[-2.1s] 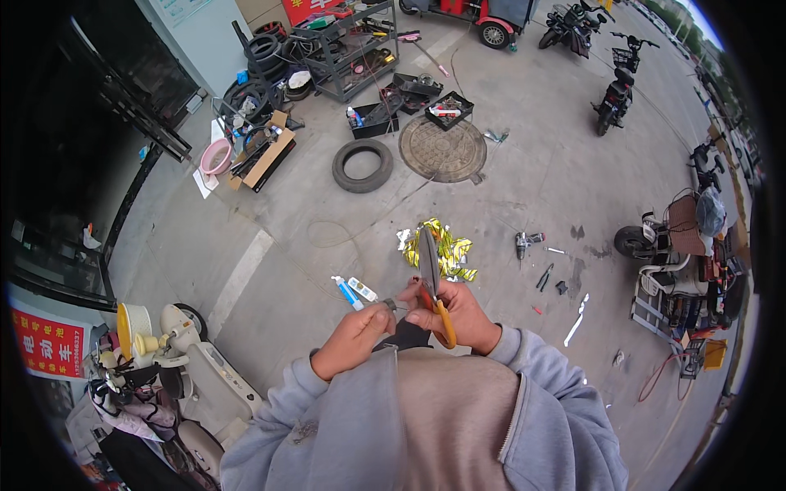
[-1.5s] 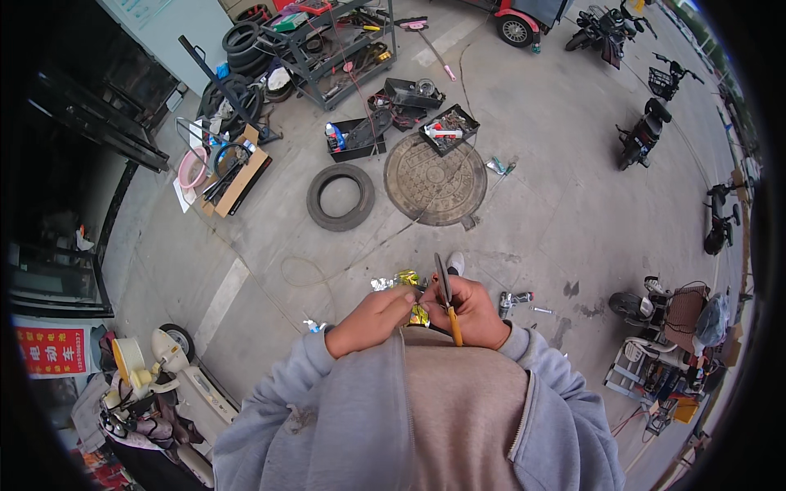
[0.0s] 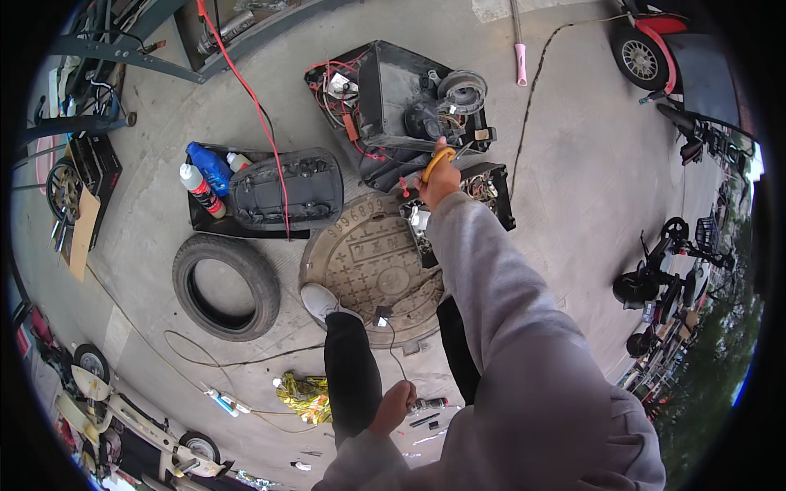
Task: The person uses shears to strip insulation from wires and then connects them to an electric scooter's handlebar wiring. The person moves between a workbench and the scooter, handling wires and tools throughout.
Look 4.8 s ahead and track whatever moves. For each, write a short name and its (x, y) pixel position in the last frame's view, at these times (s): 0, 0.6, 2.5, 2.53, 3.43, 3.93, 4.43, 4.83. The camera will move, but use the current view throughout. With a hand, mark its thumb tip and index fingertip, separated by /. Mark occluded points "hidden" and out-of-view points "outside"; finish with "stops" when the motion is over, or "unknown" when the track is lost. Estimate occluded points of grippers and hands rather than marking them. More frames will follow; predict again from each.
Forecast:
orange-handled shears: (442, 157) (458, 162) (574, 306) (577, 309) (564, 397) (572, 380) (557, 378) (512, 316)
small black display module with cable: (382, 317) (402, 286) (460, 327) (457, 330) (465, 461) (391, 434) (477, 488) (426, 415)
black padded scooter backrest: (425, 120) (439, 133) (510, 373) (511, 379) (500, 401) (502, 427) (510, 448) (452, 325)
left hand: (406, 383)/(411, 399) (427, 362)/(430, 377) (463, 389)/(477, 367) (462, 396)/(477, 372) (442, 484)/(468, 470) outside/(444, 464) outside outside
right hand: (442, 138)/(428, 159) (445, 154)/(444, 156) (560, 344)/(555, 329) (562, 349)/(557, 334) (550, 401)/(554, 402) (561, 400)/(555, 397) (548, 404)/(525, 409) (492, 312)/(492, 326)

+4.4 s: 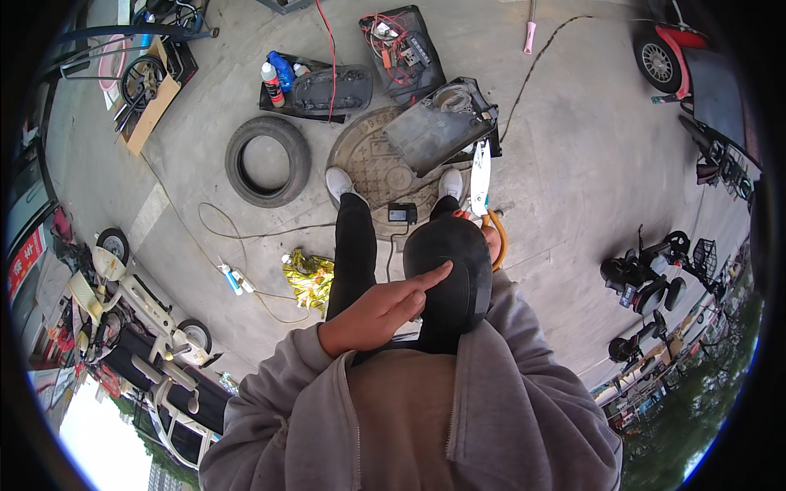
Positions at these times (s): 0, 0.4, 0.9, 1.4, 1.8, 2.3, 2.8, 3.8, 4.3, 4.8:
orange-handled shears: (483, 209) (471, 190) (469, 150) (442, 89) (421, 78) (438, 81) (446, 93) (436, 109) (433, 106) (435, 99)
small black display module with cable: (402, 214) (385, 175) (306, 198) (330, 165) (332, 190) (358, 173) (332, 172) (338, 169) (348, 181) (349, 183)
black padded scooter backrest: (447, 268) (427, 188) (436, 151) (432, 134) stops
black pedal with metal bracket and cable: (416, 50) (416, 50) (416, 50) (416, 50) (416, 50) (418, 68) (410, 81) (417, 90) (411, 87) (410, 85)
left hand: (422, 296)/(441, 268) (376, 277)/(394, 274) (315, 258)/(327, 258) (308, 256)/(320, 256) (340, 253)/(350, 256) (343, 245)/(354, 249) (336, 242)/(348, 247) (341, 241)/(354, 244) (342, 243)/(354, 246) unknown
right hand: (478, 234)/(457, 225) (456, 183)/(455, 192) (456, 159)/(460, 160) (429, 90)/(430, 91) (412, 81)/(413, 81) (420, 84)/(423, 84) (430, 99)/(432, 96) (424, 112)/(426, 112) (420, 111)/(420, 113) (421, 103)/(421, 104)

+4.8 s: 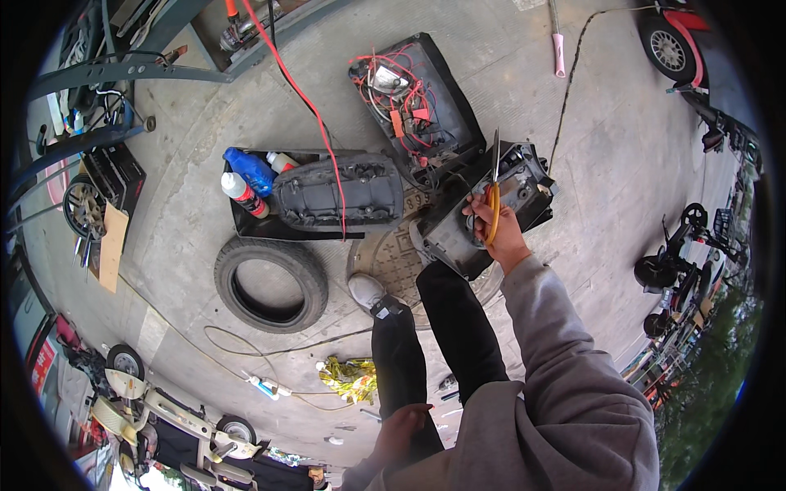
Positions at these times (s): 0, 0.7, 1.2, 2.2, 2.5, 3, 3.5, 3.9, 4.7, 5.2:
orange-handled shears: (494, 190) (486, 201) (546, 205) outside hidden hidden hidden hidden hidden hidden
small black display module with cable: (396, 323) (399, 325) (378, 343) hidden hidden hidden hidden hidden hidden hidden
right hand: (476, 201)/(474, 200) (470, 217)/(469, 209) (527, 217)/(522, 217) outside unknown

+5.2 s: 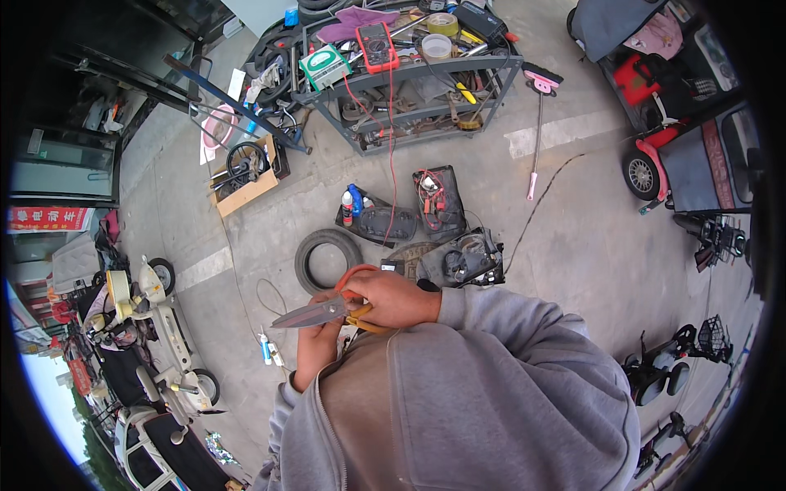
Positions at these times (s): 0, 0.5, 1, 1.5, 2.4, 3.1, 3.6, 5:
orange-handled shears: (336, 309) (344, 304) (329, 300) (308, 329) (323, 298) (234, 378) (189, 413) (168, 451)
small black display module with cable: (391, 266) (356, 310) (323, 351) (302, 351) (266, 351) (221, 442) (210, 467) (173, 457)
left hand: (340, 311)/(339, 297) (337, 312)/(347, 314) (308, 330)/(321, 333) (302, 345)/(314, 346) (257, 370)/(273, 369) (241, 465)/(243, 459) (218, 481)/(217, 475) (175, 459)/(174, 456)
right hand: (351, 311)/(346, 295) (358, 303)/(354, 287) (337, 311)/(337, 294) (324, 339)/(317, 323) (323, 317)/(327, 293) (241, 387)/(241, 379) (194, 419)/(191, 410) (172, 457)/(172, 454)

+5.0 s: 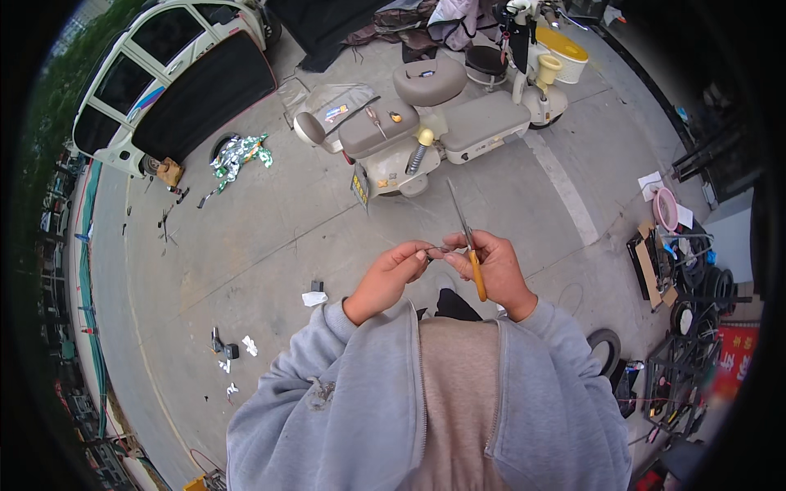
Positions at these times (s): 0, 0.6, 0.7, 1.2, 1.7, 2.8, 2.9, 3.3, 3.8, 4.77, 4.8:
orange-handled shears: (469, 242) (581, 392) (593, 415) (601, 479) (601, 488) (605, 424) (609, 426) (606, 416) (613, 412) (679, 443) (678, 444)
small black display module with cable: (436, 253) (559, 394) (571, 417) (618, 461) hidden (602, 423) (604, 421) (596, 408) (587, 411) (682, 427) (683, 428)
thin red wire piece: hidden hidden hidden hidden hidden hidden hidden hidden (616, 408) (676, 441) (676, 442)
left hand: (422, 254)/(439, 256) (568, 382)/(563, 388) (584, 407)/(576, 413) (616, 466)/(606, 470) (652, 454)/(644, 462) (605, 438)/(602, 441) (605, 438)/(603, 441) (593, 438)/(591, 440) (589, 439)/(585, 441) (674, 441)/(671, 443) (675, 442)/(672, 444)
right hand: (451, 259)/(451, 251) (568, 394)/(563, 393) (584, 414)/(579, 413) (604, 471)/(602, 471) (609, 482)/(598, 486) (606, 421)/(606, 420) (609, 421)/(609, 422) (606, 414)/(605, 414) (612, 411)/(612, 412) (677, 444)/(677, 441) (677, 446)/(677, 443)

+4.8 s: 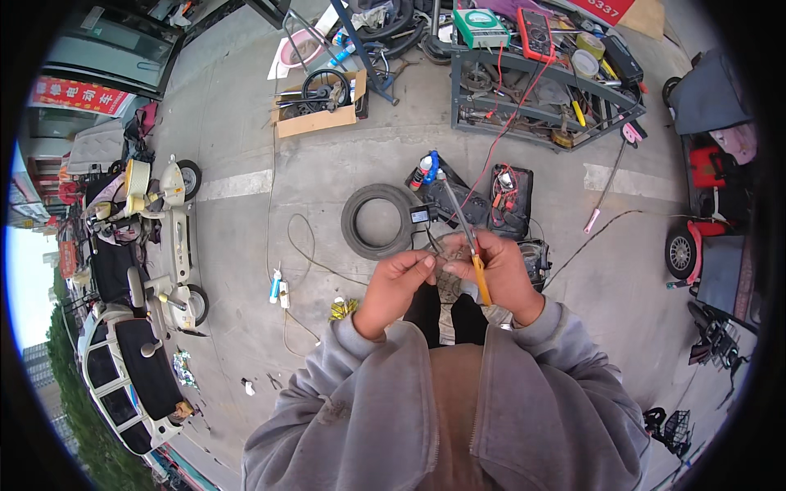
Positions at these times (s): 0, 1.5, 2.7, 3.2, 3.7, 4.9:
orange-handled shears: (470, 243) (590, 243) (483, 342) (486, 331) (515, 321) (536, 329)
small black display module with cable: (420, 215) (386, 341) (400, 374) (459, 347) (455, 355) (471, 352)
thin red wire piece: (442, 252) (471, 284) (413, 314) (420, 321) (469, 305) (508, 296)
left hand: (431, 263)/(442, 264) (380, 307)/(388, 301) (390, 303)/(410, 300) (381, 332)/(400, 335) (426, 312)/(446, 314) (488, 299)/(501, 293)
right hand: (450, 261)/(455, 249) (558, 254)/(557, 252) (492, 339)/(483, 368) (494, 328)/(484, 359) (521, 334)/(512, 348) (543, 334)/(525, 354)

